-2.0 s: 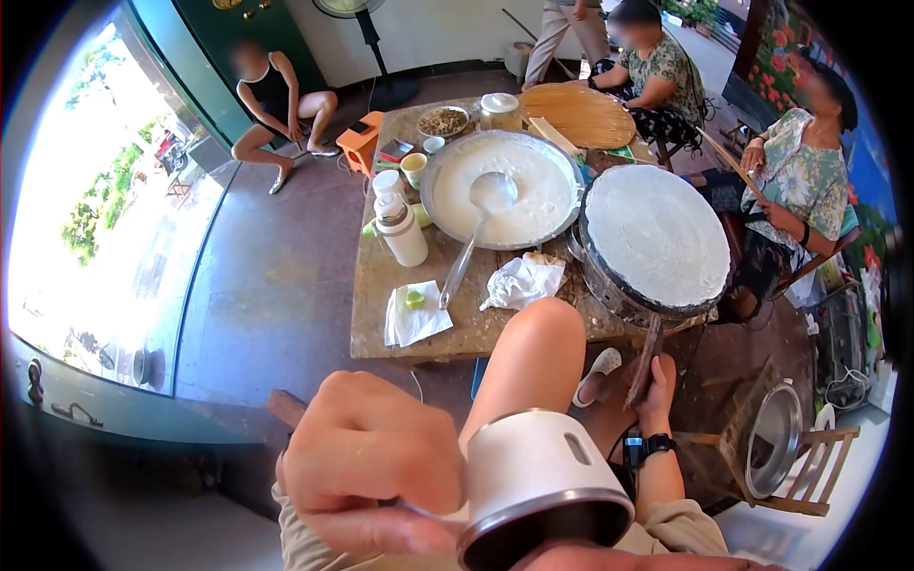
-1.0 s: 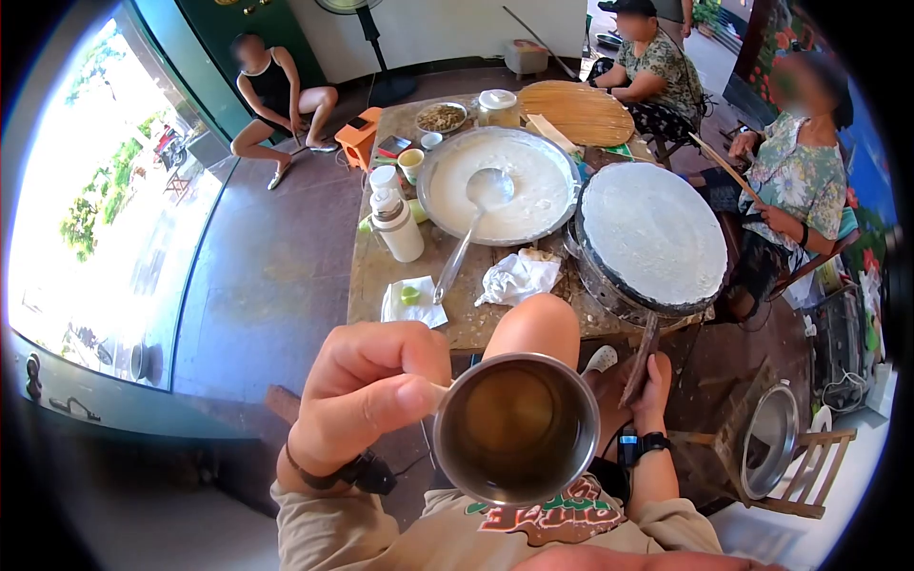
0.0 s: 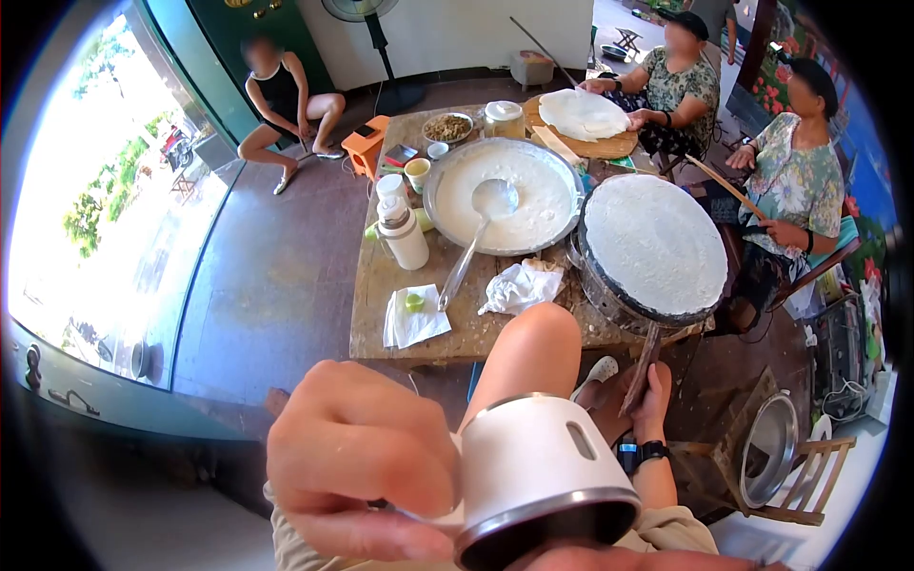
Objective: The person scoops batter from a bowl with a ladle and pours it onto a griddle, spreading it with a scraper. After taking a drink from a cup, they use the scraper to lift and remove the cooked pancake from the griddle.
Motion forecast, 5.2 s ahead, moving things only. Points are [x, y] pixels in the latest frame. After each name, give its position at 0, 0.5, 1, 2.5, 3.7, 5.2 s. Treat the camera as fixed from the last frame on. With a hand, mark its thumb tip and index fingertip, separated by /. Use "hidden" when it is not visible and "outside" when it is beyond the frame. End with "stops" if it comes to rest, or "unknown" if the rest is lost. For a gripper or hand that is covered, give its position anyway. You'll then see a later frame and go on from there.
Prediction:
small white metal cup: [544, 482] [537, 486] [481, 430] [367, 284] [377, 283] [377, 283]
left hand: outside/[423, 509] outside/[401, 542] [357, 405]/[368, 402] [359, 295]/[358, 297] [609, 275]/[610, 276] [629, 364]/[628, 351]

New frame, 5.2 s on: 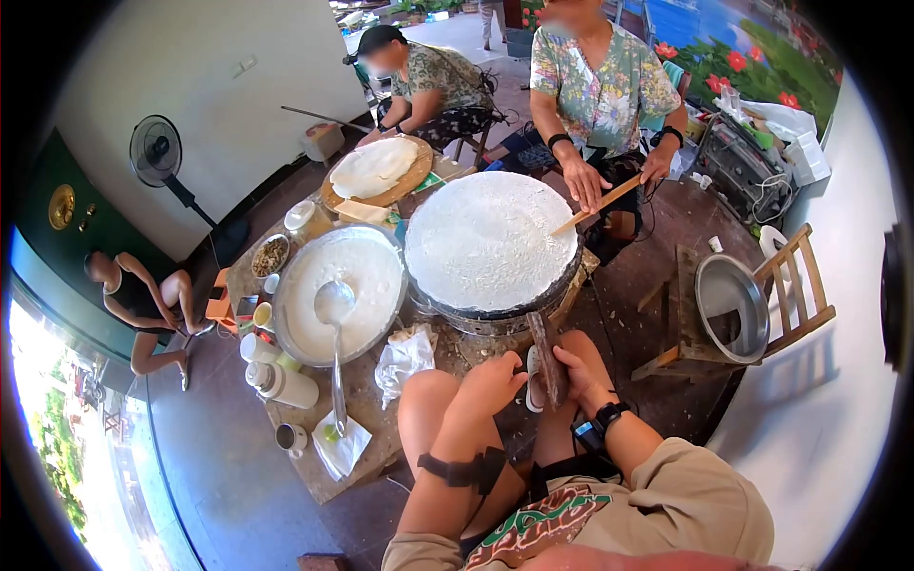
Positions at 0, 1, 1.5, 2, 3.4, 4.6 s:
dark brown flat scraper: [546, 360] [550, 357] [545, 358] [543, 358] [545, 359] [544, 341]
left hand: [522, 373]/[516, 362] [524, 375]/[511, 368] [524, 376]/[512, 367] [523, 376]/[514, 366] [522, 376]/[513, 366] [490, 336]/[481, 310]
right hand: [556, 348]/[542, 355] [559, 349]/[543, 356] [556, 350]/[542, 358] [555, 349]/[541, 355] [555, 349]/[542, 357] [558, 353]/[551, 336]

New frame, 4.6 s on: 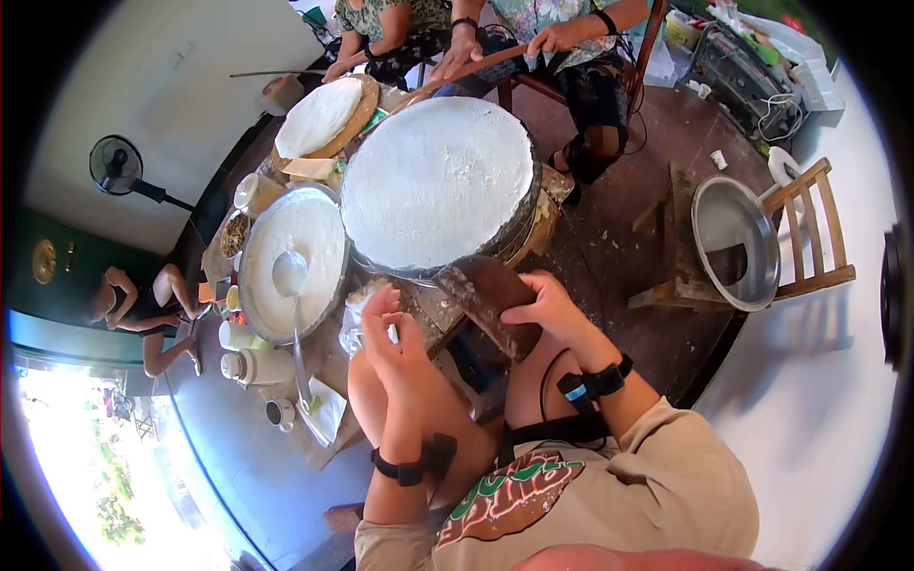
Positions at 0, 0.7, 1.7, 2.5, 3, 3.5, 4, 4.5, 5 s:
dark brown flat scraper: [488, 304] [445, 210] [435, 207] [433, 208] [449, 157] [460, 236] [468, 270] [411, 201] [365, 140]
left hand: [407, 317]/[392, 290] [419, 227]/[417, 220] [404, 213]/[415, 205] [401, 230]/[408, 222] [419, 173]/[425, 168] [427, 246]/[434, 239] [437, 281]/[442, 276] [373, 213]/[383, 206] [340, 159]/[347, 148]
right hand: [505, 318]/[498, 297] [473, 205]/[466, 197] [468, 200]/[465, 198] [467, 196]/[457, 194] [471, 144]/[466, 143] [493, 227]/[492, 224] [498, 264]/[496, 257] [448, 197]/[434, 189] [385, 127]/[376, 126]

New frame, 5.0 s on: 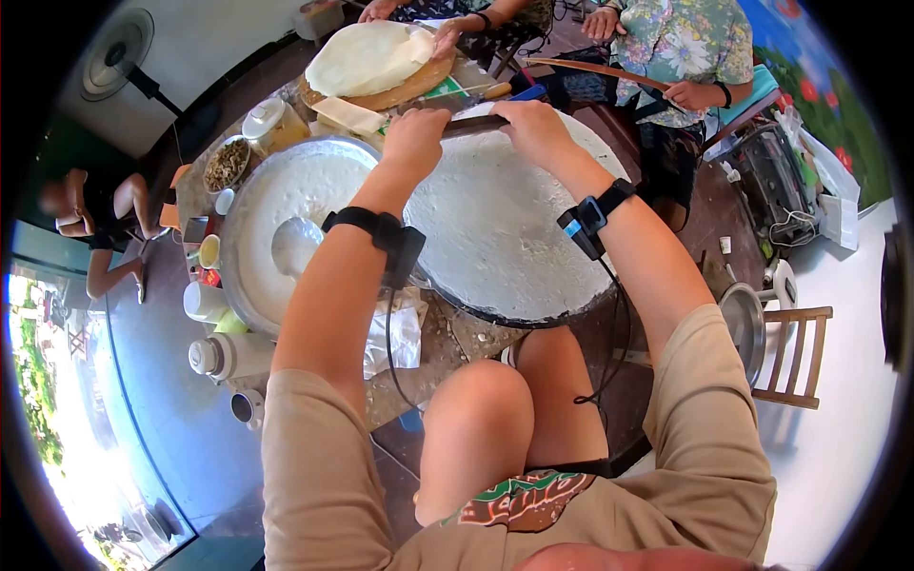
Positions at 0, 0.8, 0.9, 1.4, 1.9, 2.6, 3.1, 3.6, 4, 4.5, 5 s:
dark brown flat scraper: [473, 126] [460, 257] [473, 279] [509, 254] [480, 116] [486, 254] [520, 329] [460, 118] [436, 134] [413, 204] [472, 298]
left hand: [430, 135]/[444, 124] [425, 269]/[433, 266] [438, 290]/[446, 287] [454, 259]/[466, 256] [446, 124]/[455, 121] [447, 262]/[457, 258] [475, 326]/[483, 324] [418, 122]/[431, 118] [406, 131]/[413, 129] [382, 201]/[388, 200] [436, 308]/[442, 304]
right hand: [506, 124]/[494, 117] [493, 249]/[493, 247] [505, 270]/[505, 269] [551, 256]/[541, 251] [517, 115]/[506, 111] [520, 249]/[518, 246] [556, 323]/[552, 320] [495, 124]/[490, 120] [466, 133]/[465, 130] [443, 203]/[444, 199] [506, 297]/[502, 293]

